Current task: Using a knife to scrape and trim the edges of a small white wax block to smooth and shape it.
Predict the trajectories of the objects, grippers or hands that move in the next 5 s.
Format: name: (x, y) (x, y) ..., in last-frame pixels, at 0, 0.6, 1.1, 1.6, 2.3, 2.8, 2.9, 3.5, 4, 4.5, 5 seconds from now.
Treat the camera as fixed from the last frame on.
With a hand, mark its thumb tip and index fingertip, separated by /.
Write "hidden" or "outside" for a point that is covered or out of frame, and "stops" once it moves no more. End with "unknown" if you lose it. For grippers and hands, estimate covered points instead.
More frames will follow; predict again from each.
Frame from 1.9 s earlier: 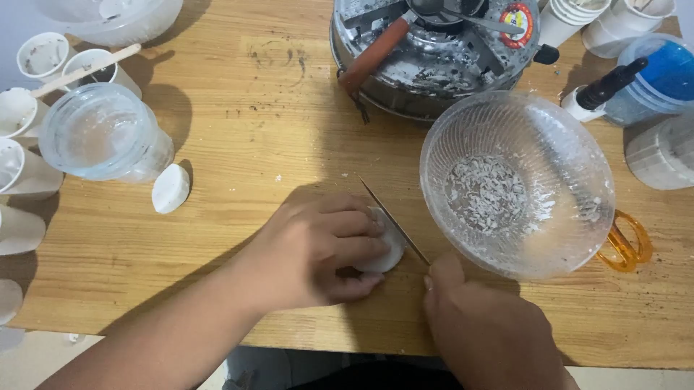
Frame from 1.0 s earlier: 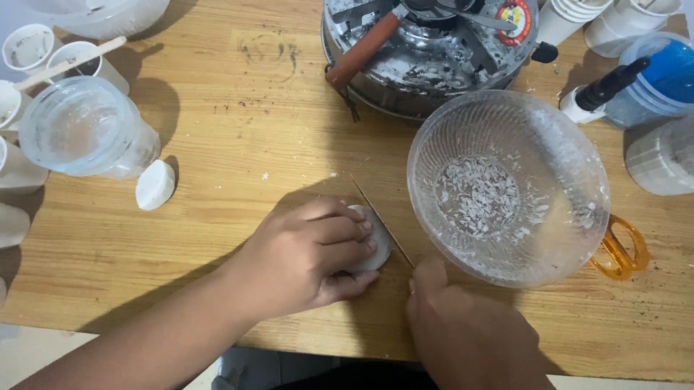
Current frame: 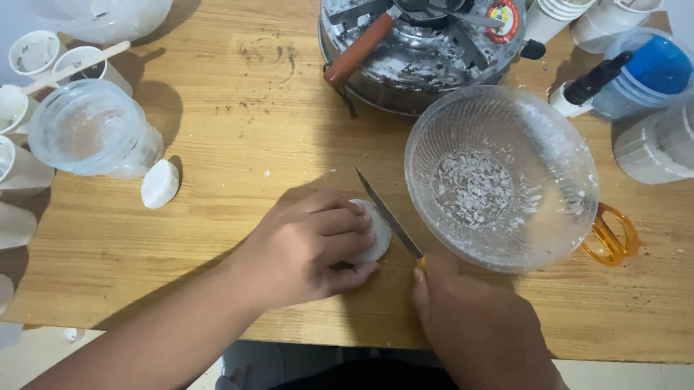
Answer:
yellow-handled knife: (404, 238) (399, 239) (403, 241) (402, 240) (404, 241) (408, 243) (407, 242) (406, 243) (410, 241) (403, 240) (426, 234)
round white wax block: (368, 232) (369, 225) (369, 226) (368, 226) (368, 230) (366, 234) (366, 234) (367, 231) (370, 228) (369, 228) (344, 232)
left hand: (381, 256)/(360, 250) (383, 261)/(366, 245) (384, 257)/(369, 243) (383, 259)/(365, 247) (384, 259)/(358, 252) (383, 256)/(356, 250) (383, 257)/(359, 251) (384, 254)/(358, 249) (385, 252)/(363, 244) (382, 250)/(358, 248) (367, 261)/(349, 238)
right hand: (423, 277)/(447, 283) (425, 272)/(445, 293) (425, 278)/(445, 290) (425, 275)/(447, 292) (425, 275)/(445, 291) (427, 276)/(449, 294) (427, 279)/(447, 291) (427, 277)/(447, 289) (429, 276)/(448, 285) (427, 274)/(447, 292) (443, 274)/(456, 292)

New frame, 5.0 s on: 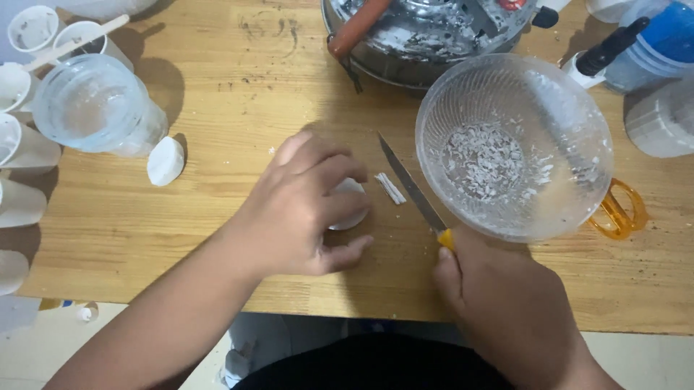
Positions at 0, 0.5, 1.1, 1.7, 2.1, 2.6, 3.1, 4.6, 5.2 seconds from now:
yellow-handled knife: (428, 212) (448, 216) (448, 235) (487, 254) (598, 202) (543, 249) (497, 240) (612, 228) (515, 279)
round white wax block: (347, 206) hidden hidden (358, 224) (358, 224) (358, 224) (358, 224) hidden (360, 216)
thin white wax slivers: (390, 188) (396, 196) (402, 199) hidden hidden hidden hidden hidden hidden
left hand: (369, 238)/(352, 215) (383, 196)/(392, 189) (394, 195)/(386, 189) (421, 182)/(414, 189) (501, 158)/(526, 131) (438, 190)/(455, 112) (387, 230)/(411, 76) (526, 288)/(600, 116) (382, 232)/(408, 159)
right hand: (445, 251)/(457, 268) (469, 256)/(480, 271) (473, 268)/(492, 295) (516, 292)/(538, 315) (643, 251)/(636, 228) (598, 293)/(585, 259) (544, 279)/(552, 276) (671, 272)/(636, 244) (574, 301)/(558, 281)

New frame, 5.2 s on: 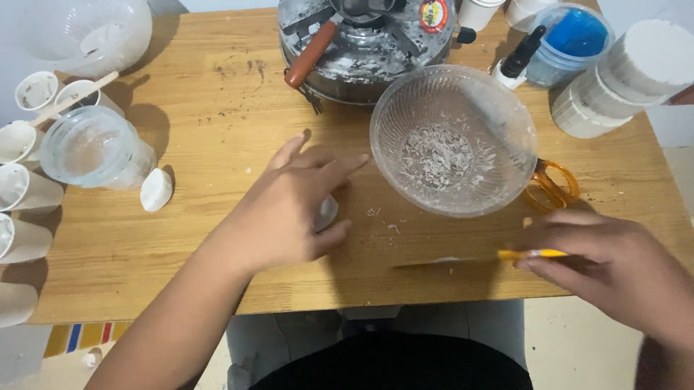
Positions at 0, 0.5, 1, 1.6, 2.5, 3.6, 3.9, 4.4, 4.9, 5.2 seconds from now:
yellow-handled knife: (477, 258) (465, 251) (439, 242) (520, 247) (514, 245) (433, 233) (434, 238) (523, 182) (546, 171) (555, 166)
left hand: (350, 227)/(363, 162) (332, 226)/(362, 163) (330, 223)/(365, 170) (362, 219)/(372, 192) (369, 215)/(374, 197) (377, 223)/(371, 172) (377, 225)/(370, 175) (447, 147)/(433, 82) (462, 193)/(494, 106) (457, 175)/(486, 96)
right hand: (528, 269)/(513, 253) (516, 261)/(496, 243) (483, 263)/(474, 234) (560, 242)/(544, 228) (549, 274)/(551, 248) (475, 258)/(472, 231) (474, 259)/(469, 238) (578, 206)/(583, 189) (593, 192)/(600, 181) (603, 189)/(612, 179)

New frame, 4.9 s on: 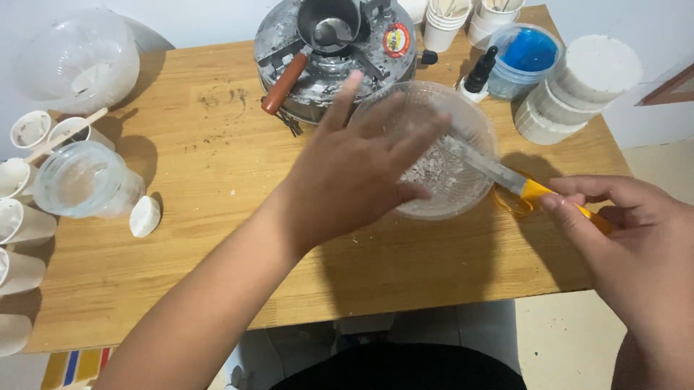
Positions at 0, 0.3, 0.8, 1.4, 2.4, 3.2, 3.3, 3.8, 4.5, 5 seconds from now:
yellow-handled knife: (505, 178) (515, 173) (538, 224) (466, 241) (415, 226) (466, 211) (500, 174) (506, 163) (502, 161) (479, 189)
left hand: (428, 203)/(445, 122) (422, 186)/(439, 113) (360, 163)/(403, 112) (358, 258)/(374, 132) (327, 249)/(339, 122) (389, 196)/(384, 50) (398, 145)/(400, 18) (430, 146)/(475, 16) (432, 152)/(472, 23) (296, 193)/(294, 141)
right hand: (548, 195)/(553, 184) (557, 191)/(565, 181) (590, 245)/(589, 223) (506, 259)/(505, 239) (455, 244)/(451, 227) (516, 232)/(510, 209) (544, 212)/(547, 182) (557, 181)/(553, 164) (549, 184)/(555, 172) (534, 229)/(531, 224)

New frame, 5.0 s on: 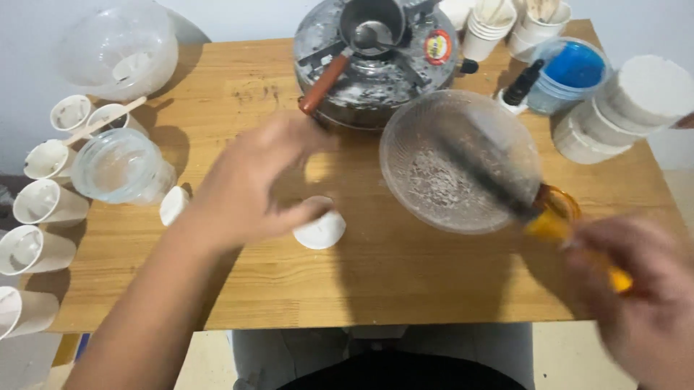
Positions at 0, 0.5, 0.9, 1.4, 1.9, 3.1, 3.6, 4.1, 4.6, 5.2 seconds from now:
yellow-handled knife: (516, 206) (393, 218) (394, 213) (397, 230) (390, 243) (417, 231) (400, 230) (393, 234) (395, 236) (410, 237)
round white wax block: (319, 224) (326, 213) (330, 220) (337, 225) (335, 226) (338, 231) (345, 228) stops
left hand: (333, 198)/(335, 145) (293, 240)/(318, 189) (318, 254)/(326, 206) (323, 249)/(322, 212) (329, 263)/(338, 176) (344, 267)/(330, 165) (334, 251)/(333, 181) (351, 251)/(336, 182) (346, 249)/(338, 196) (327, 250)/(340, 199)
right hand: (574, 253)/(571, 248) (437, 251)/(424, 226) (442, 256)/(420, 219) (449, 287)/(418, 238) (441, 286)/(406, 249) (455, 297)/(445, 235) (454, 270)/(424, 230) (446, 272)/(415, 230) (446, 272)/(416, 238) (458, 290)/(438, 239)

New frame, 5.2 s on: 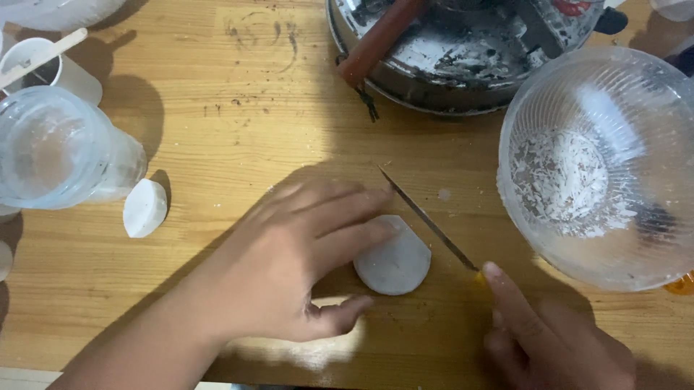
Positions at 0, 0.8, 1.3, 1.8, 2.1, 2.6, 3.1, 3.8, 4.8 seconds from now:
yellow-handled knife: (455, 250) (454, 257) (444, 264) (446, 263) (445, 264) (444, 264) (446, 266) (445, 262) (442, 258)
left hand: (368, 303)/(390, 227) (376, 312)/(380, 221) (390, 290)/(369, 236) (393, 297)/(389, 179) (389, 293)/(394, 191) (386, 288)/(390, 190) (385, 287)/(391, 190) (384, 290)/(390, 190) (381, 293)/(389, 193)
right hand: (509, 323)/(498, 264) (522, 331)/(495, 264) (524, 326)/(490, 268) (513, 342)/(488, 271) (519, 329)/(490, 273) (525, 327)/(491, 277) (532, 336)/(494, 275) (523, 326)/(486, 272) (507, 314)/(483, 273)

